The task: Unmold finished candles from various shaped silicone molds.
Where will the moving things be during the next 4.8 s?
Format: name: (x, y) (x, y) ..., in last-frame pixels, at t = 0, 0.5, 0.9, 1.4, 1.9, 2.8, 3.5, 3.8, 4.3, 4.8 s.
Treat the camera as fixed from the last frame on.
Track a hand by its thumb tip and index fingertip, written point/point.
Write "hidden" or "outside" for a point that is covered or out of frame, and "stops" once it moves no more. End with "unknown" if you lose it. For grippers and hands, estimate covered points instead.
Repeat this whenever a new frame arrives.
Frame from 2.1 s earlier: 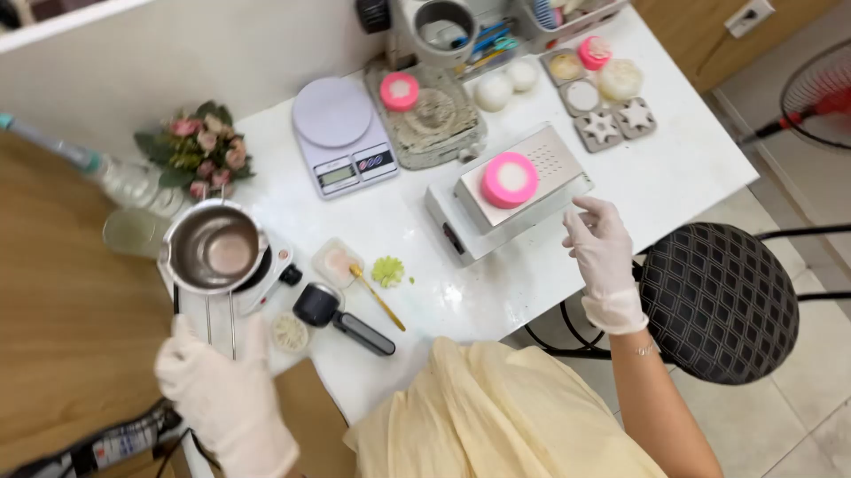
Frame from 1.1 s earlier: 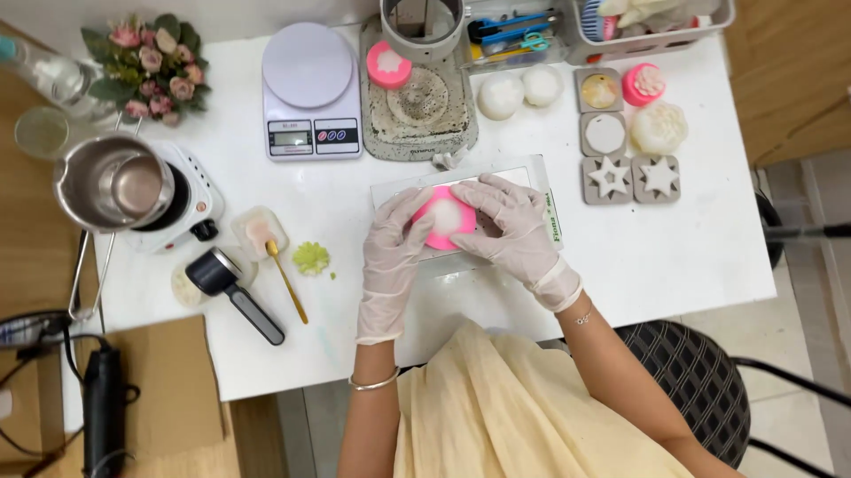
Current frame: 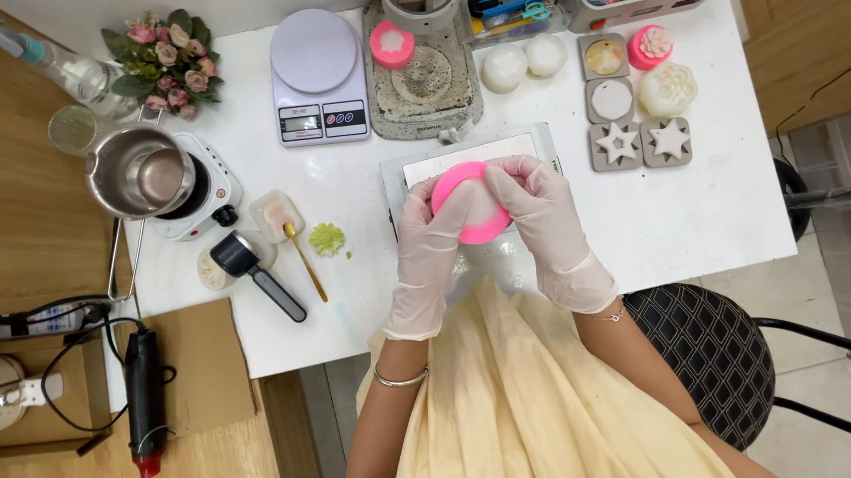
large round pink silicone mold: (472, 203) (477, 198) (478, 199) (482, 204) (499, 214) (488, 213) (495, 215) (480, 197) (489, 203) (498, 211)
white flower-shaped candle: (476, 202) (485, 198) (486, 199) (489, 207) (500, 216) (492, 219) (494, 215) (478, 198) (495, 209) (499, 214)
left hand: (464, 192)/(456, 178) (468, 189)/(459, 170) (464, 190)/(461, 175) (476, 185)/(443, 166) (478, 183)/(485, 183) (486, 183)/(481, 191) (474, 178)/(475, 209) (452, 167)/(463, 201) (492, 174)/(479, 198) (480, 173)/(483, 194)
right hand: (493, 171)/(485, 173) (511, 164)/(495, 167) (515, 157)/(493, 165) (508, 177)/(497, 162) (518, 171)/(497, 178) (509, 190)/(494, 186) (512, 176)/(490, 187) (509, 194)/(489, 188) (515, 187)/(503, 176) (526, 180)/(504, 183)

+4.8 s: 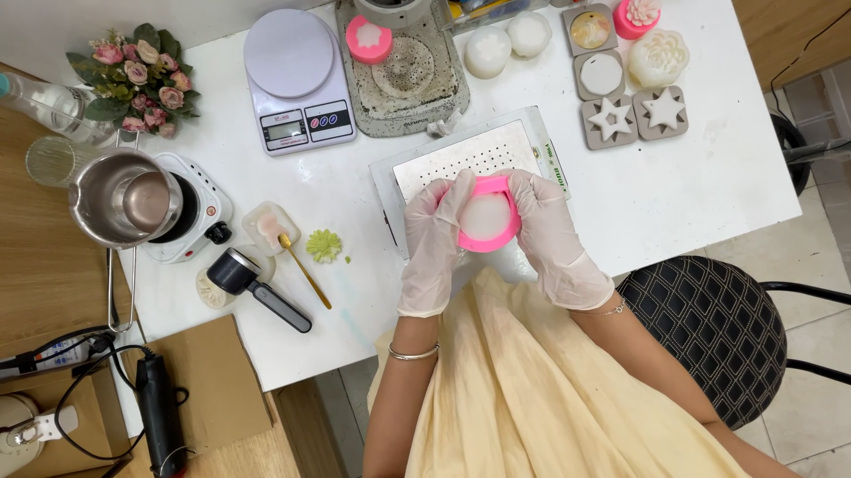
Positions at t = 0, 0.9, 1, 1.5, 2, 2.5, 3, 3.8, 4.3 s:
large round pink silicone mold: (484, 214) (496, 213) (497, 210) (474, 184) (485, 216) (498, 223) (508, 227) (506, 220) (503, 219)
white flower-shaped candle: (485, 216) (496, 218) (495, 213) (471, 186) (483, 220) (496, 224) (506, 229) (507, 223) (500, 221)
left hand: (462, 175)/(468, 196) (457, 173)/(470, 199) (456, 173)/(467, 198) (422, 165)/(443, 165) (473, 171)/(479, 192) (462, 176)/(475, 189) (460, 181)/(464, 194) (458, 179)/(466, 180) (456, 178)/(471, 194)
right hand: (511, 176)/(489, 180) (527, 167)/(495, 178) (528, 165)/(493, 174) (507, 185)/(482, 184) (506, 194)/(490, 194) (530, 184)/(509, 197) (546, 173)/(507, 190) (537, 167)/(506, 181) (531, 168)/(498, 185)

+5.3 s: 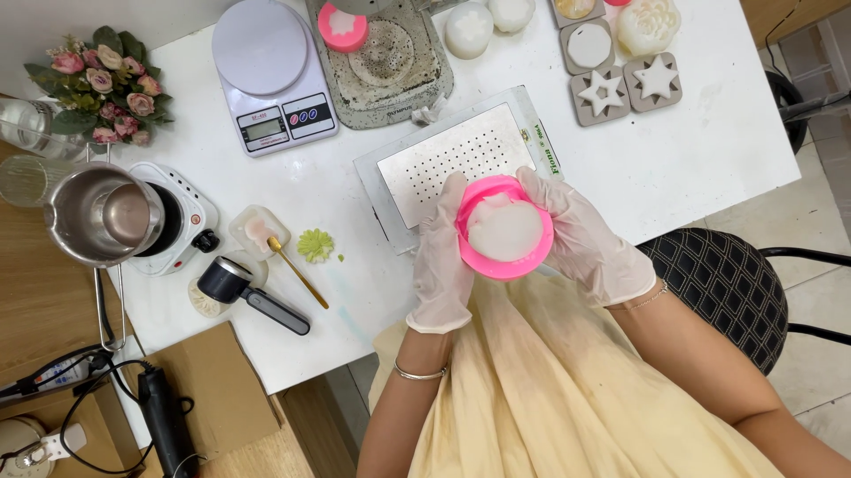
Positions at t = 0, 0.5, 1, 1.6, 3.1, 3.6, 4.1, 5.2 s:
large round pink silicone mold: (504, 228) (510, 235) (519, 261) (514, 260) (524, 253) (541, 275) (532, 255) (524, 237)
white flower-shaped candle: (505, 228) (510, 230) (526, 267) (520, 266) (521, 244) (538, 274) (526, 238) (523, 231)
left hand: (468, 218)/(456, 179) (470, 223)/(465, 183) (469, 216)/(488, 219) (478, 198)/(494, 215) (481, 201)/(492, 187) (506, 228)/(515, 209) (500, 207)/(525, 217) (521, 181)/(511, 200)
right hand: (533, 172)/(508, 188) (532, 200)/(509, 207) (534, 211)/(505, 231) (522, 222)/(506, 233) (550, 206)/(540, 201) (583, 257)/(565, 229) (572, 219)/(570, 193) (553, 223)/(533, 200)

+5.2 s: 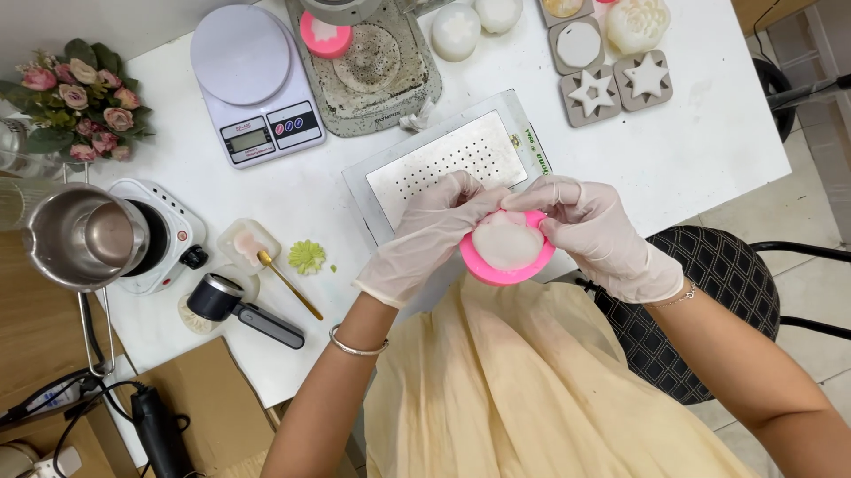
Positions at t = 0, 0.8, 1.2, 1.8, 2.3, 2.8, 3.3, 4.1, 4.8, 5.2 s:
large round pink silicone mold: (508, 248) (522, 241) (514, 242) (495, 264) (500, 254) (493, 248) (510, 240) (497, 208) (484, 207) (491, 198)
white flower-shaped candle: (507, 242) (522, 228) (510, 227) (488, 248) (494, 238) (487, 232) (506, 234) (500, 214) (501, 207) (498, 186)
left hand: (503, 192)/(494, 210) (507, 186)/(499, 199) (484, 192)/(477, 198) (466, 236)/(470, 240) (466, 236)/(475, 229) (461, 233)/(468, 229) (476, 246)/(484, 225) (472, 227)/(457, 158) (455, 207)/(430, 161) (456, 204)/(436, 170)
right hand: (538, 232)/(516, 209) (546, 211)/(533, 188) (542, 206)/(558, 183) (519, 224)/(549, 217) (524, 213)/(556, 206) (520, 216)/(549, 211) (529, 199)/(559, 197) (523, 186)/(552, 170) (518, 200)/(492, 180) (532, 178)/(516, 142)

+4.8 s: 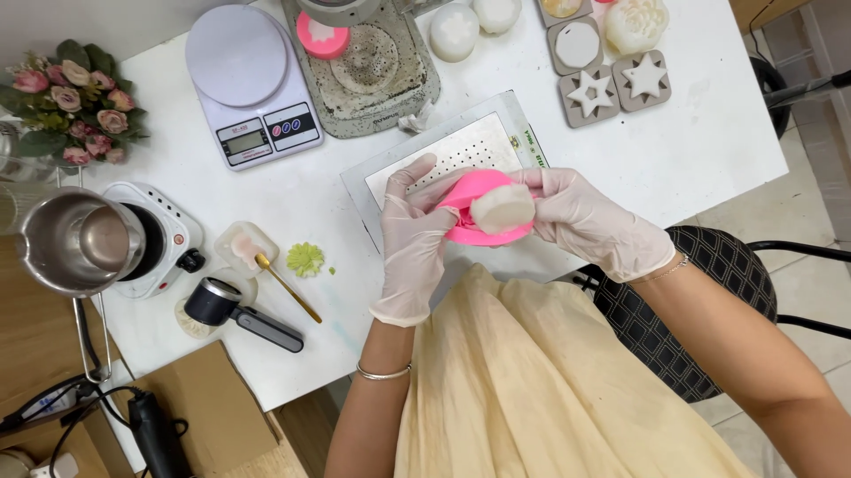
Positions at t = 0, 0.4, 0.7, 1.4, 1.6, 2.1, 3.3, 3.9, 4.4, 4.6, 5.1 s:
large round pink silicone mold: (485, 208) (494, 200) (500, 199) (521, 208) (514, 185) (464, 152) (462, 153) (460, 135) (465, 148) (467, 149) (463, 133)
white flower-shaped candle: (503, 208) (500, 188) (480, 199) (491, 259) (498, 235) (461, 188) hidden hidden hidden hidden hidden
left hand: (456, 208)/(431, 162) (458, 206)/(438, 172) (466, 198)/(456, 190) (479, 228)/(471, 208) (477, 205)/(474, 184) (444, 155)/(419, 130) (449, 156)/(461, 133) (449, 137)/(451, 117) (454, 143)/(456, 123) (459, 150)/(459, 131) (445, 135)/(456, 124)
right hand: (520, 201)/(493, 182) (535, 180)/(518, 144) (529, 200)/(527, 154) (546, 245)/(562, 219) (536, 219)/(562, 191) (481, 183)/(496, 152) (490, 172)/(474, 162) (481, 138)/(482, 111) (472, 122)/(467, 124) (475, 124)/(473, 129) (461, 116)/(470, 104)

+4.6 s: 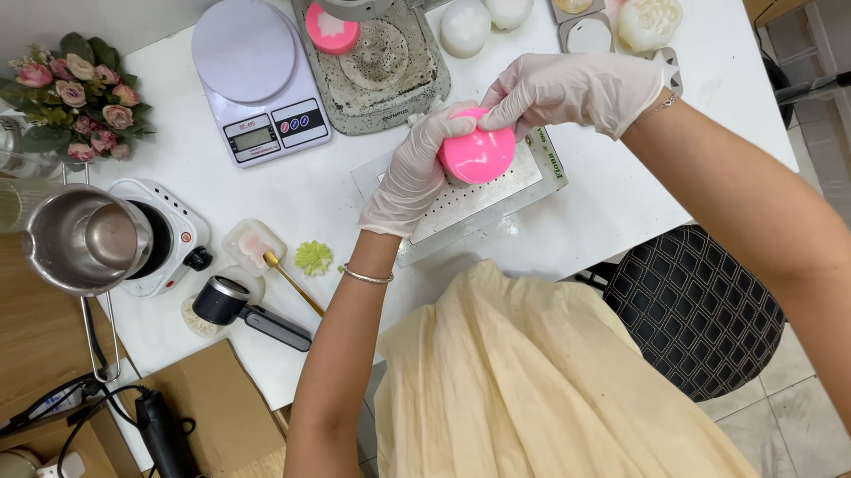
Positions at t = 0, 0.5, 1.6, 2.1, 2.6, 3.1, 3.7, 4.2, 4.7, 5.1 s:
large round pink silicone mold: (477, 146) (474, 129) (635, 73) (589, 181) (587, 199) (610, 217) stops
white flower-shaped candle: hidden hidden (475, 143) (475, 147) (491, 199) (512, 238) (501, 238) (488, 235) (500, 232) (502, 246)
left hand: (470, 147)/(471, 127) (456, 131)/(468, 120) (491, 167)/(427, 10) (492, 182)/(478, 121) (527, 232)/(484, 152) (539, 255)/(516, 198) (482, 234)/(483, 210) (463, 221)/(467, 209) (481, 240)/(480, 206) (475, 247)/(471, 210)
right hand: (486, 121)/(483, 125) (472, 112)/(481, 100) (671, 35)/(638, 5) (561, 202)/(592, 184) (568, 216)/(579, 202) (541, 213)/(518, 195) (503, 233)/(496, 201) (500, 232)/(492, 204) (517, 219)/(514, 208) (559, 215)/(504, 210)

